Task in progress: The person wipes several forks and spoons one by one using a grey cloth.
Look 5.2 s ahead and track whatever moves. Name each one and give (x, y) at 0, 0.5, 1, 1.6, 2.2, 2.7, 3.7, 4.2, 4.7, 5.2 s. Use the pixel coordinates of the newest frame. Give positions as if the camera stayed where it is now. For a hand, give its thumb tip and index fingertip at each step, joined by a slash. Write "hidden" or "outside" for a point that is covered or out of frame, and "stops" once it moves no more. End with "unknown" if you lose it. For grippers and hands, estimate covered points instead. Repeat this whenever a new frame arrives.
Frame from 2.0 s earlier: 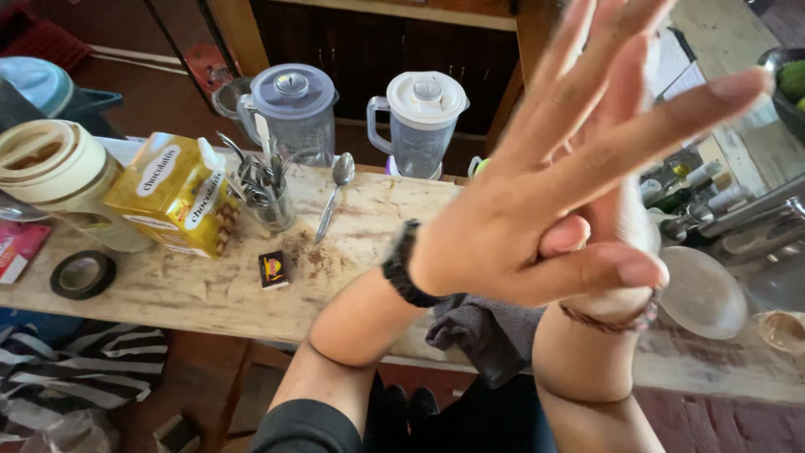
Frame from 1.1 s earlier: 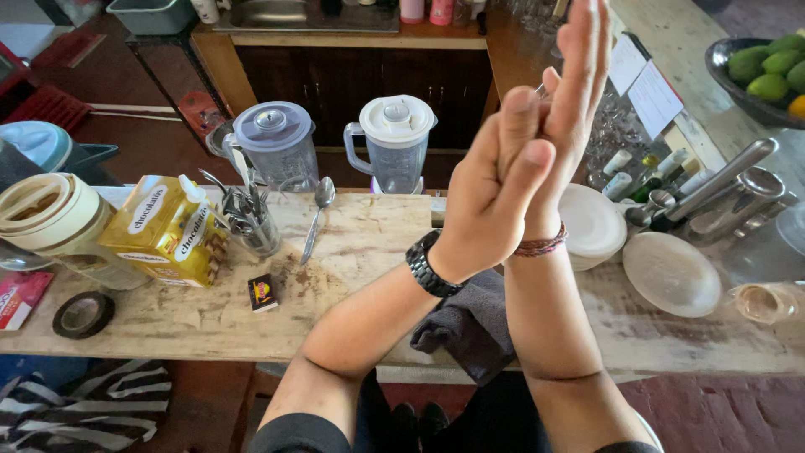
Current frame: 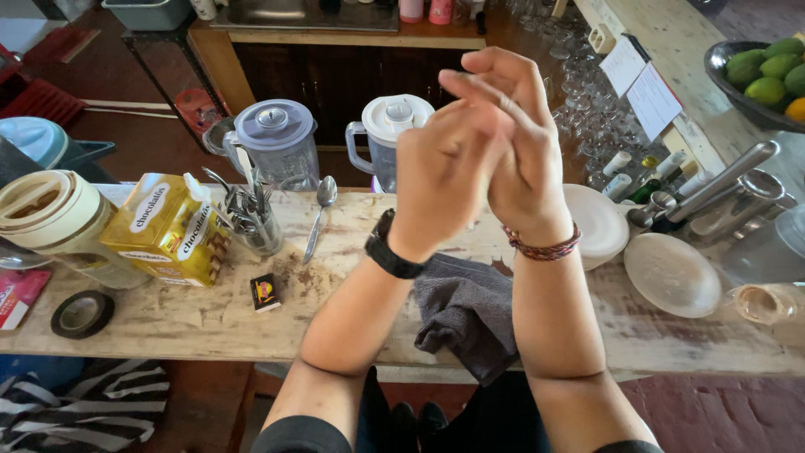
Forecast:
left hand: (495, 123)/(496, 141) (494, 104)/(492, 152) (477, 98)/(495, 111) (509, 118)/(512, 101) (518, 138)/(527, 112) (524, 151)/(533, 126) (514, 116)/(520, 103) (519, 141)/(517, 104) (523, 149)/(510, 100) (524, 146)/(511, 108)
right hand: (465, 125)/(445, 87) (475, 107)/(460, 93) (483, 93)/(463, 64) (538, 100)/(522, 47) (528, 124)/(550, 118) (524, 142)/(558, 138) (517, 95)/(555, 125) (521, 131)/(551, 132) (527, 146)/(541, 106) (521, 142)/(558, 120)

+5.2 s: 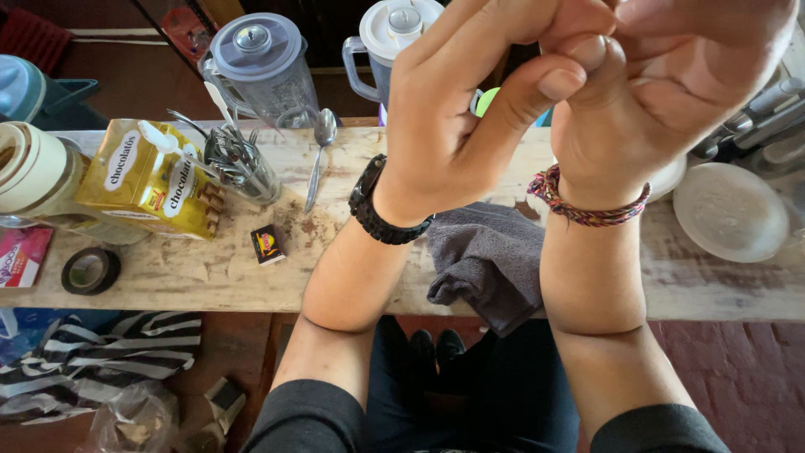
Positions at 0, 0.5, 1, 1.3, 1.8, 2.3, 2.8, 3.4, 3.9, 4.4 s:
left hand: (574, 69)/(557, 6) (581, 65)/(570, 19) (582, 64)/(564, 13) (579, 65)/(569, 19) (600, 83)/(585, 16) (567, 60)/(566, 44) (607, 82)/(602, 34) (594, 97)/(584, 43) (585, 81)/(590, 43) (583, 67)/(582, 39)
right hand: (569, 62)/(632, 20) (568, 67)/(630, 38) (577, 72)/(655, 16) (564, 64)/(628, 39) (583, 53)/(663, 21) outside/(642, 45) (612, 11)/(680, 65) (557, 73)/(649, 65) (585, 25)/(681, 60) (581, 15)/(657, 41)

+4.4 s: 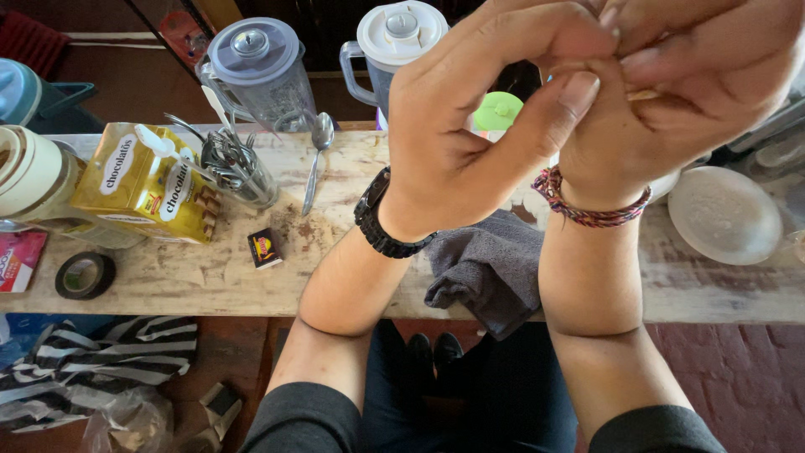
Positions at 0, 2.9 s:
left hand: (580, 75)/(579, 47) (471, 224)/(462, 210)
right hand: (578, 23)/(652, 49) (494, 130)/(499, 101)

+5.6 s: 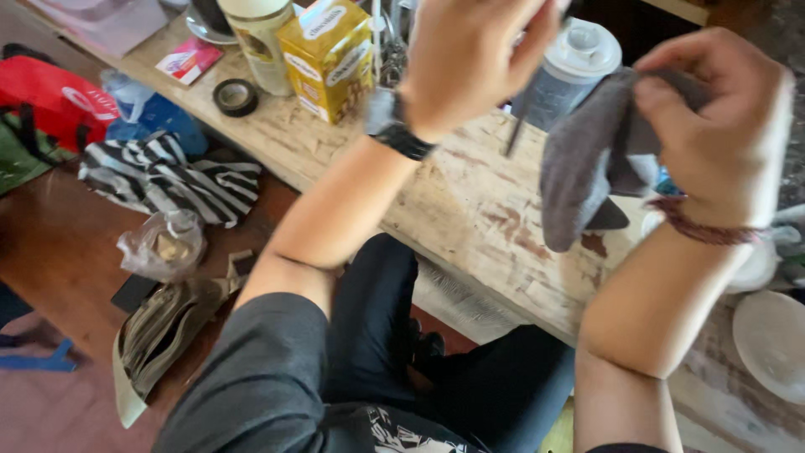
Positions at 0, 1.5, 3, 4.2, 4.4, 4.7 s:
grey cloth: (597, 154) (591, 173) (629, 168) (646, 167) (643, 165) (653, 163)
metal spoon: hidden (639, 87) hidden hidden hidden (644, 151)
right hand: (649, 93)/(653, 79) (617, 123)/(654, 103) (675, 117)/(695, 102) (726, 117)/(731, 114) (753, 121)/(740, 116) (754, 121)/(746, 117)

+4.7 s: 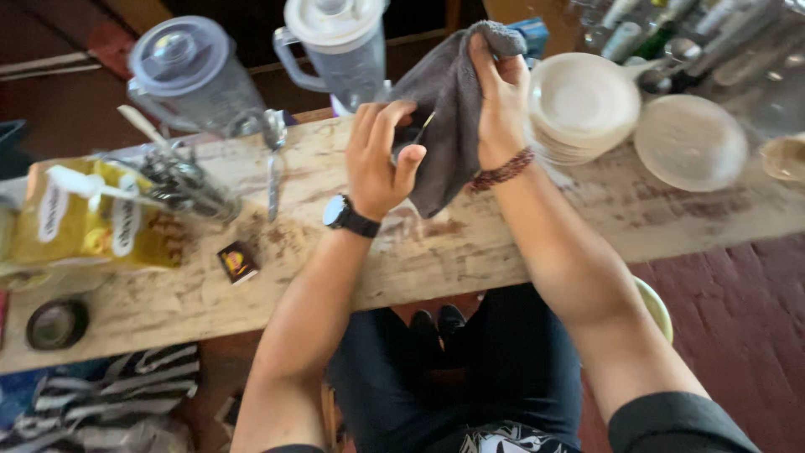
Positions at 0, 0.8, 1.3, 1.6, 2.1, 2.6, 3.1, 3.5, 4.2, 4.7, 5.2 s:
grey cloth: (447, 116) (405, 154) (409, 165) (399, 166) (394, 166) (417, 153) (426, 148) (433, 129) (394, 188) (420, 142) (423, 161)
metal spoon: (428, 121) (389, 49) (400, 62) (376, 65) (313, 126) (404, 117) (414, 106) (419, 105) (355, 82) (381, 92) (403, 102)
left hand: (433, 141)/(409, 104) (415, 130)/(364, 80) (395, 109)/(385, 84) (376, 92)/(374, 86) (275, 84)/(285, 83) (400, 124)/(392, 121) (406, 130)/(400, 128) (391, 131)/(382, 93) (354, 98)/(357, 91) (364, 114)/(368, 117) (399, 123)/(395, 126)
right hand: (483, 42)/(476, 41) (397, 101)/(391, 94) (399, 103)/(397, 95) (388, 113)/(388, 104) (386, 125)/(382, 122) (416, 83)/(412, 74) (438, 65)/(441, 72) (460, 49)/(455, 52) (372, 142)/(365, 131) (447, 64)/(430, 71) (425, 78)/(445, 44)

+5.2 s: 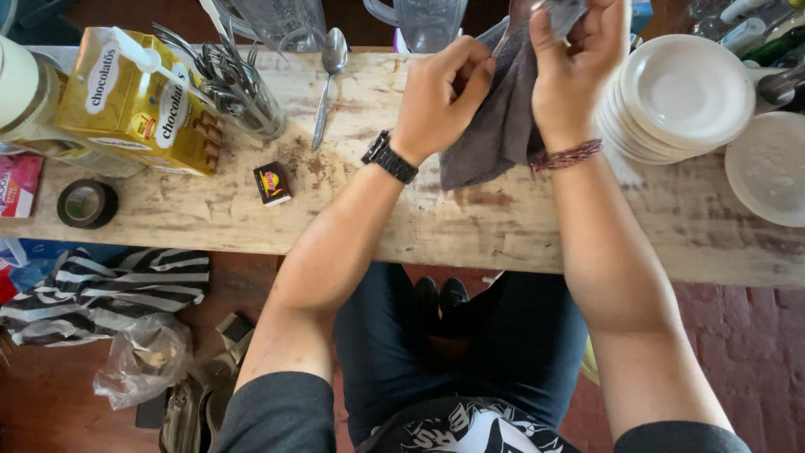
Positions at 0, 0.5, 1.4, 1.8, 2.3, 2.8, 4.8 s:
grey cloth: (503, 113) (496, 114) (494, 116) (509, 100) (503, 110) (501, 113) (473, 116)
left hand: (490, 64)/(484, 67) (484, 53)/(480, 61) (485, 55)/(481, 62) (481, 66)/(480, 69) (484, 77)/(478, 74) (481, 82)/(477, 74) (454, 73)/(439, 30)
right hand: (536, 14)/outside (531, 22)/outside (537, 30)/(533, 14) (567, 1)/outside (531, 22)/(532, 19) (540, 45)/(538, 16) (511, 48)/(509, 42)

